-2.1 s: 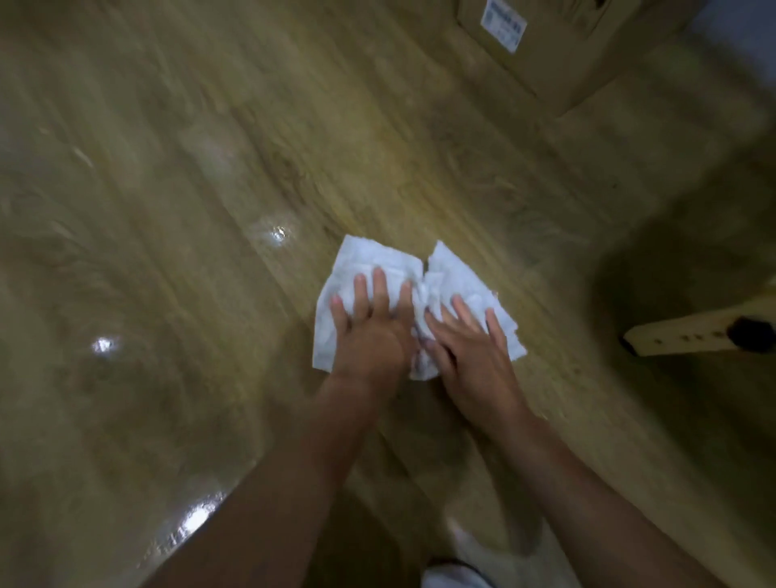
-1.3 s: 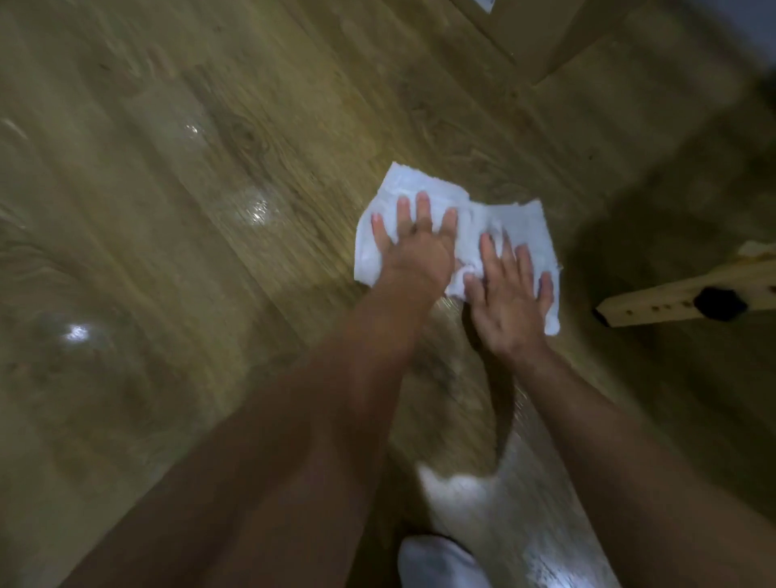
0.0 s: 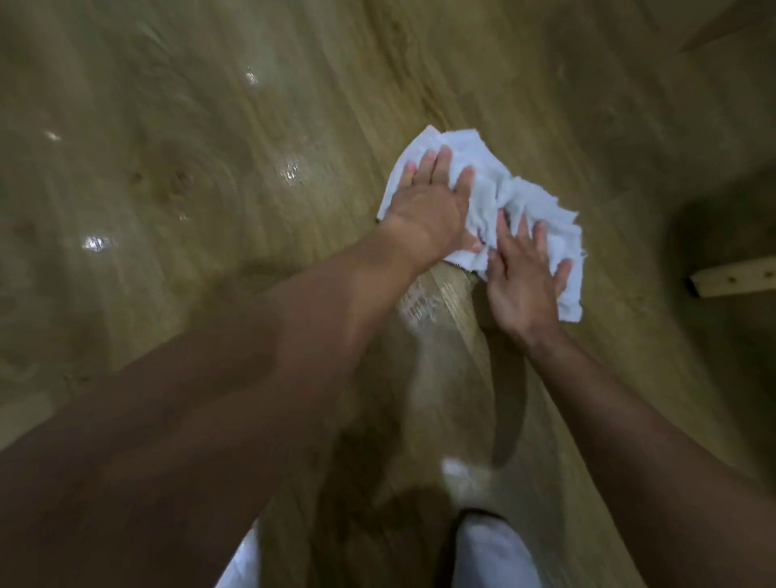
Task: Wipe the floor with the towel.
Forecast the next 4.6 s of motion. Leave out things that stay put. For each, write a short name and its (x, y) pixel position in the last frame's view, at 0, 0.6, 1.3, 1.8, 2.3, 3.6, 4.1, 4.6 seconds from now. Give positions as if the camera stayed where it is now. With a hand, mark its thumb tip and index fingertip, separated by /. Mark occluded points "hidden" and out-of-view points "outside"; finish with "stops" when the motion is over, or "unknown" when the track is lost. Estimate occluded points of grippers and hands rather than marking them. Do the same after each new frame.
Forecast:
white towel: (487, 218) (384, 236) (254, 298) (159, 323) (56, 382) outside outside outside
left hand: (482, 238)/(469, 162) (374, 275)/(354, 184) (247, 362)/(205, 284) (119, 379)/(97, 321) (6, 460)/outside outside outside outside
right hand: (498, 247)/(503, 207) (393, 273)/(397, 225) (279, 335)/(269, 289) (170, 365)/(157, 320) (74, 430)/(49, 377) outside outside outside

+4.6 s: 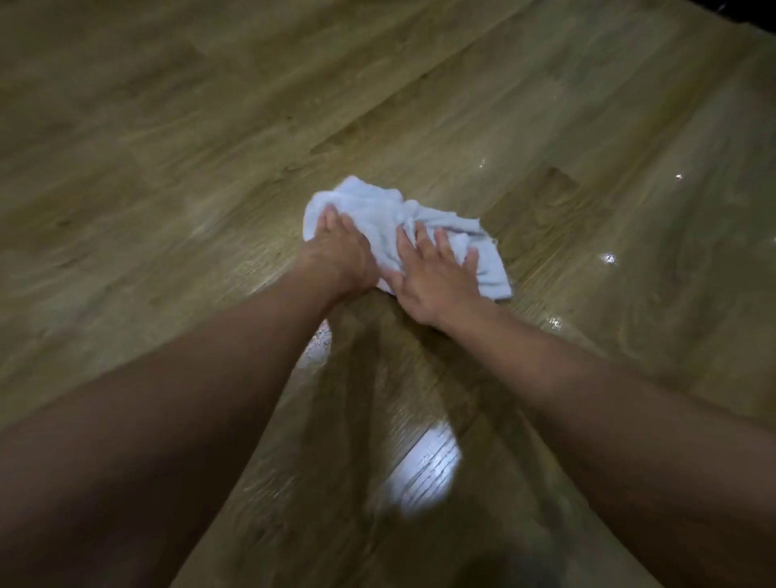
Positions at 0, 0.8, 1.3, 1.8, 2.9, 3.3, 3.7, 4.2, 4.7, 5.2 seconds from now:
white towel: (404, 236) (335, 231) (320, 221) (345, 231) (359, 260) (370, 287) (365, 307) (390, 321) (448, 334) (537, 354)
right hand: (386, 263)/(400, 223) (323, 272)/(325, 226) (353, 266)/(344, 232) (398, 251)/(366, 240) (342, 243)/(327, 224) (366, 284)/(363, 253) (364, 305)/(369, 252) (402, 312)/(394, 264) (466, 324)/(455, 287) (557, 360)/(544, 320)

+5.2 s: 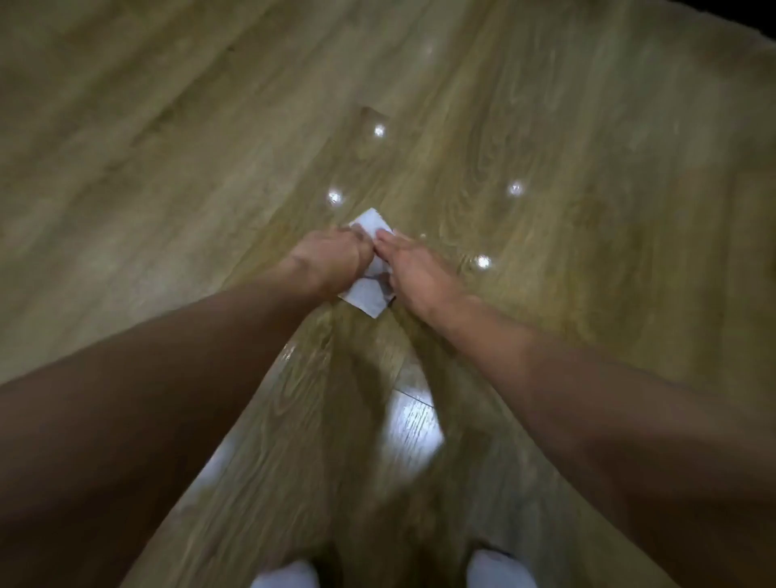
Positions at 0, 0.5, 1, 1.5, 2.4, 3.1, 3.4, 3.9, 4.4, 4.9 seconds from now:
white towel: (371, 264) (475, 281) (538, 296) (622, 362) (757, 435) (766, 358) outside (721, 346) (650, 339) (600, 311)
left hand: (367, 262)/(372, 228) (466, 282)/(478, 250) (520, 289)/(551, 264) (618, 353)/(622, 330) (560, 351)/(597, 290) (605, 366)/(633, 291) (598, 363)/(625, 287) (602, 360)/(594, 269) (583, 320)/(562, 238) (518, 305)/(527, 224)
right hand: (388, 264)/(374, 236) (497, 288)/(484, 252) (560, 309)/(551, 279) (626, 356)/(640, 308) (748, 424)/(746, 403) (760, 338)/(769, 332) outside (721, 337)/(725, 328) (644, 346)/(649, 319) (585, 322)/(586, 297)

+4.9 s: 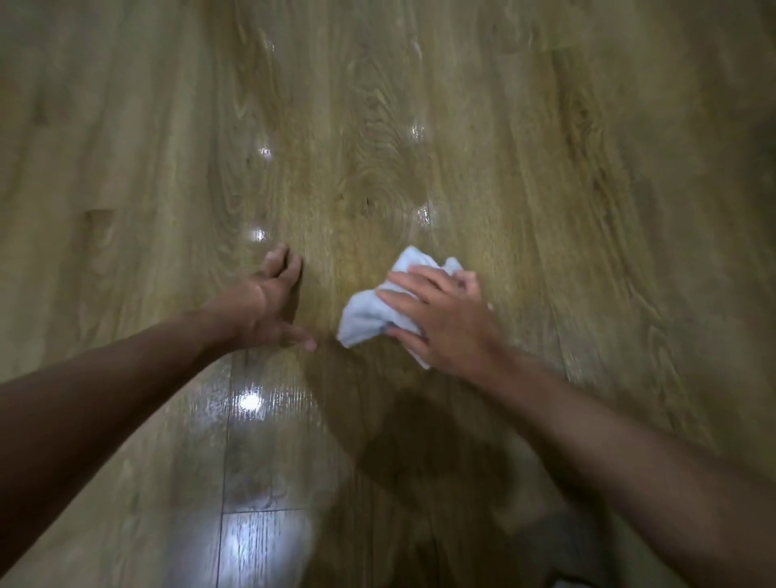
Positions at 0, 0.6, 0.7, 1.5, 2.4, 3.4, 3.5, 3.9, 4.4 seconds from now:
white towel: (400, 303) (365, 293) (392, 226) (216, 275) (35, 254) outside outside outside outside
left hand: (320, 342)/(297, 247) (306, 338)/(296, 251) (307, 338)/(297, 252) (166, 336)/(173, 281) outside outside outside outside outside
right hand: (389, 324)/(382, 294) (367, 303)/(363, 270) (382, 236)/(397, 210) (198, 286)/(213, 247) (17, 273)/(10, 232) outside outside outside outside

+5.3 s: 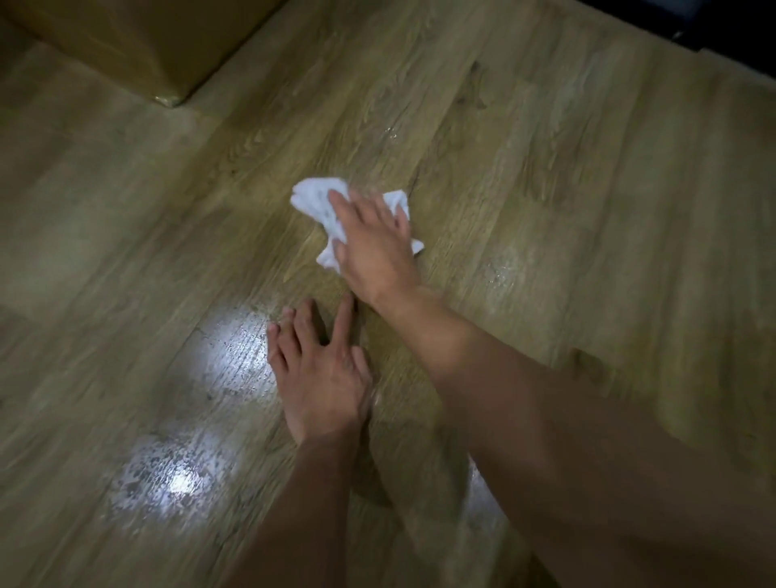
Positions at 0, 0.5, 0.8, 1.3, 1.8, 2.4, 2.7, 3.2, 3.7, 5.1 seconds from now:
white towel: (349, 221) (396, 242) (517, 244) (560, 276) (644, 307) (695, 435) (763, 372) outside outside outside
left hand: (347, 349)/(343, 297) (359, 344)/(342, 303) (368, 331)/(344, 312) (559, 356)/(533, 321) (572, 424)/(553, 335) (598, 474)/(594, 351) (685, 463)/(680, 397) outside outside outside
right hand: (338, 236)/(334, 187) (389, 259)/(382, 210) (517, 255)/(518, 221) (552, 285)/(556, 246) (625, 324)/(627, 288) (707, 464)/(688, 418) (744, 387)/(756, 347) outside outside outside

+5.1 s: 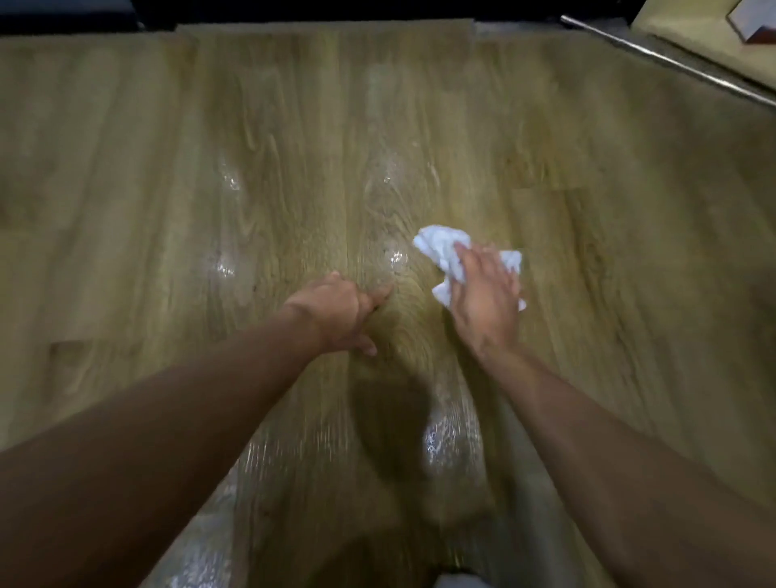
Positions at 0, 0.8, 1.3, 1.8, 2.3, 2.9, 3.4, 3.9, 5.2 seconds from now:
white towel: (466, 263) (600, 253) (613, 251) (484, 232) (380, 237) (261, 227) (183, 228) (53, 257) outside
left hand: (380, 348)/(392, 279) (422, 356)/(401, 301) (425, 358)/(399, 299) (357, 331)/(378, 273) (261, 317)/(268, 255) (180, 328)/(154, 256) (89, 322)/(82, 272) outside outside
right hand: (456, 278)/(456, 251) (592, 259)/(597, 247) (594, 253)/(611, 245) (472, 242)/(483, 218) (373, 250)/(377, 220) (246, 248)/(253, 210) (170, 253)/(174, 208) (49, 283)/(37, 235) outside

